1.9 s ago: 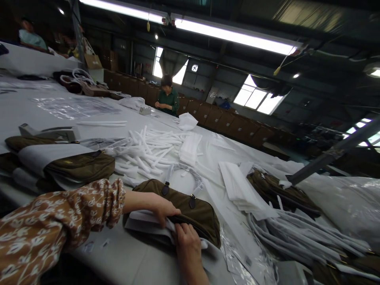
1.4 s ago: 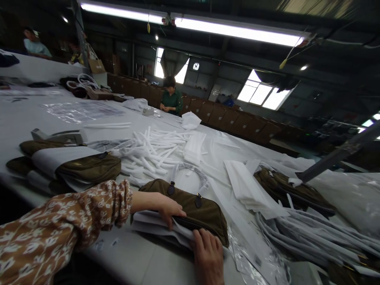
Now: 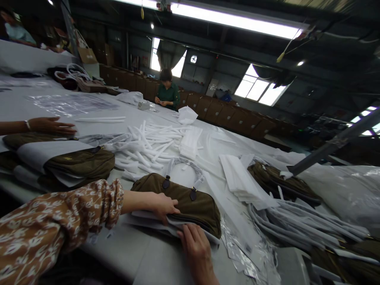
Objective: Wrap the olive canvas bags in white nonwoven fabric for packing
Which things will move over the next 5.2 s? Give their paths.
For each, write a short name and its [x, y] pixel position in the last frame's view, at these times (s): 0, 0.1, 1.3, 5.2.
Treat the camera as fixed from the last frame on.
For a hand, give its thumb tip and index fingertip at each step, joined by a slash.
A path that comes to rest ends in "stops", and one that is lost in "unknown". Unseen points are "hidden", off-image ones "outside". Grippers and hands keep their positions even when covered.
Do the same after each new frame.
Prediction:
olive canvas bag: [177, 204] [176, 204] [175, 208] [174, 212]
white nonwoven fabric strip: [157, 261] [157, 261] [157, 261] [177, 213]
left hand: [166, 227]/[179, 216] [164, 228]/[179, 216] [166, 226]/[181, 218] [159, 236]/[162, 239]
right hand: [181, 232]/[181, 227] [179, 239]/[184, 224] [175, 230]/[171, 232] [184, 244]/[175, 228]

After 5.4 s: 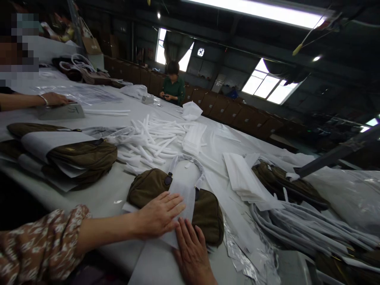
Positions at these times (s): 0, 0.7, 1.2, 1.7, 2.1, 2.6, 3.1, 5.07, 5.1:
white nonwoven fabric strip: [181, 202] [179, 206] [172, 229] [173, 231] [176, 214] [180, 212] [180, 204] [174, 215] [174, 215]
left hand: [171, 226]/[180, 215] [167, 235]/[180, 217] [165, 234]/[180, 219] [168, 236]/[179, 221] [159, 229]/[175, 223] [170, 211]/[170, 191] [169, 208]/[168, 186] unknown
right hand: [178, 247]/[176, 227] [180, 243]/[178, 221] [175, 270]/[167, 255] [183, 249]/[174, 242] [183, 222]/[181, 227] [188, 219]/[184, 227] [174, 225]/[174, 207] outside outside

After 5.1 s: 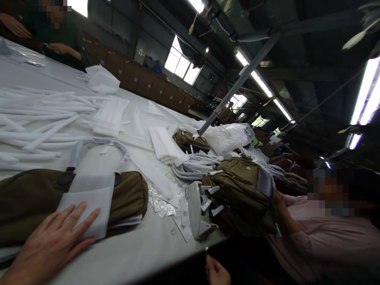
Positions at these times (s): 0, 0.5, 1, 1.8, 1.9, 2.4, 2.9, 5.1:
olive canvas bag: [77, 203] [77, 203] [77, 203] [77, 203] [77, 203] [77, 203] [77, 203] [58, 201]
white nonwoven fabric strip: [89, 203] [97, 194] [95, 192] [94, 202] [93, 202] [93, 202] [94, 196] [36, 196]
small piece of clear tape: [207, 249] [116, 197] [84, 178] [84, 185] [84, 185] [84, 185] [84, 185] hidden
small piece of clear tape: hidden hidden hidden [209, 218] [209, 218] [214, 227] [132, 188] hidden
left hand: [92, 230]/[99, 208] [98, 230]/[105, 201] [95, 233]/[107, 199] [90, 227]/[104, 209] [89, 226]/[104, 210] [89, 226]/[103, 209] [91, 230]/[105, 202] [68, 211]/[103, 185]
right hand: [207, 246]/[205, 253] [114, 192]/[118, 199] [81, 184]/[89, 172] [211, 212]/[210, 217] [211, 212]/[210, 218] [210, 234]/[210, 242] [134, 189]/[136, 194] [129, 200]/[126, 191]

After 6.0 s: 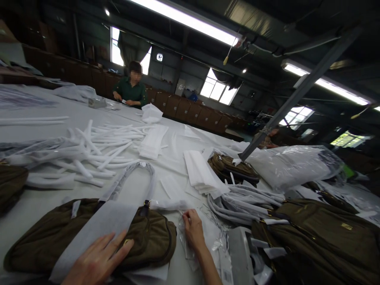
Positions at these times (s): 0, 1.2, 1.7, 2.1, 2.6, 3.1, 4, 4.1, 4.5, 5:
olive canvas bag: [98, 236] [127, 238] stops
white nonwoven fabric strip: [100, 231] [114, 239] stops
hang tag in clear sleeve: [188, 241] hidden hidden [90, 281] [110, 256] [103, 251] hidden hidden hidden hidden
left hand: [96, 263]/[132, 243] [152, 247]/[145, 248] [97, 257]/outside [97, 206]/[97, 205] [120, 195]/[117, 199] [121, 186]/[121, 190] [120, 186]/[120, 191] [120, 185]/[120, 191] [116, 190]/[118, 191] [99, 207]/[110, 199]
right hand: [186, 213]/[184, 217] [162, 242]/[165, 248] unknown

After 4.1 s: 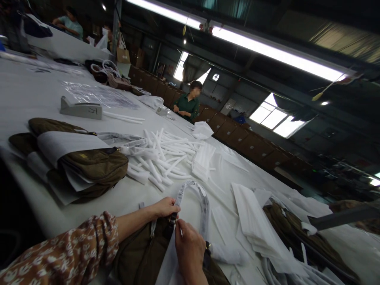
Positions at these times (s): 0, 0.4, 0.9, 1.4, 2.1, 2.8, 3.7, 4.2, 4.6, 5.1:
left hand: [183, 207]/[181, 212] [180, 212]/[180, 212] [165, 222]/[173, 217] [167, 210]/[172, 204] [175, 218]/[171, 218] [174, 219]/[171, 221] [174, 219]/[171, 224] [173, 214]/[169, 219] stops
right hand: [181, 223]/[177, 224] [180, 230]/[173, 228] [175, 223]/[171, 226] [172, 220]/[170, 217] [174, 220]/[168, 224] [177, 218]/[172, 221] [177, 218]/[174, 223] [178, 217]/[173, 223] [172, 218]/[169, 223] [173, 217]/[169, 222]

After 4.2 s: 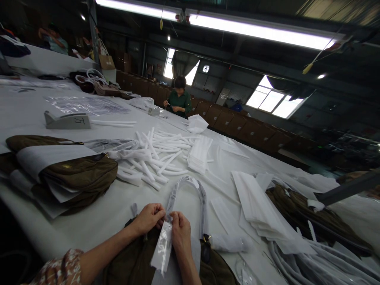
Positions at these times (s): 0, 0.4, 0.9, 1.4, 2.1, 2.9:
hang tag in clear sleeve: [162, 247] [160, 251] [160, 249] [158, 241] [154, 239] [154, 221]
left hand: [167, 211]/[164, 216] [166, 211]/[164, 216] [165, 210]/[163, 215] [164, 207]/[162, 215] [158, 202]/[155, 210] [154, 217]/[152, 213]
right hand: [172, 213]/[168, 220] [165, 214]/[163, 220] [167, 214]/[164, 219] [171, 213]/[168, 219] [163, 234]/[153, 233] [197, 219]/[195, 208]

